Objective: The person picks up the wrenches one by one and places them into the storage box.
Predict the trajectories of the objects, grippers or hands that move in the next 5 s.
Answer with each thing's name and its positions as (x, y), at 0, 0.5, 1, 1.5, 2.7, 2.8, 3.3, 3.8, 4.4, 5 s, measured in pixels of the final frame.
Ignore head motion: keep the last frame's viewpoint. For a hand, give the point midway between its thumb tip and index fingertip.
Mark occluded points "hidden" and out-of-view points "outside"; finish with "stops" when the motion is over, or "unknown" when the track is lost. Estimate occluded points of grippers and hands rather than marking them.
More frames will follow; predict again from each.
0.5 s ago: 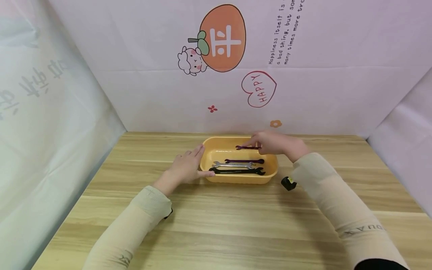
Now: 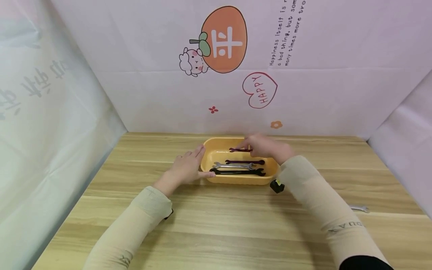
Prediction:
small red wrench: (241, 150) (237, 152) (232, 155) (229, 157) (227, 159) (227, 159) (228, 159) stops
right hand: (248, 150) (244, 153) (238, 156) (235, 157) (231, 157) (231, 157) (232, 158) (232, 156) (238, 156) (253, 159)

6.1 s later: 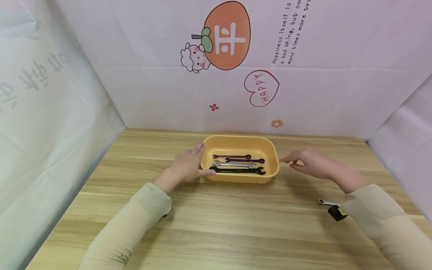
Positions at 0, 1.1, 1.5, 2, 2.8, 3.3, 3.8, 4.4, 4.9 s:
silver combination wrench: (335, 204) (335, 204) (335, 204) (341, 206) (340, 204) (336, 202) (333, 199) (327, 192) (319, 184)
right hand: (290, 164) (323, 188) (329, 196) (334, 201) (339, 203) (339, 202) (336, 199) (330, 191) (322, 184)

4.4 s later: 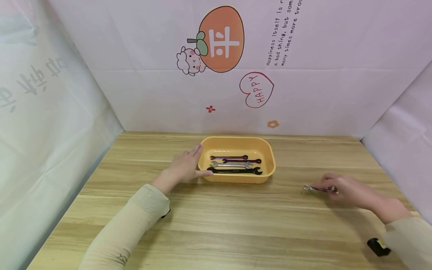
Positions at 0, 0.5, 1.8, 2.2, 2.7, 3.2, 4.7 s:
silver combination wrench: (321, 189) (313, 182) (289, 167) (283, 164) (273, 160) (265, 157) (239, 151)
right hand: (325, 189) (317, 182) (294, 169) (288, 165) (280, 161) (271, 158) (246, 153)

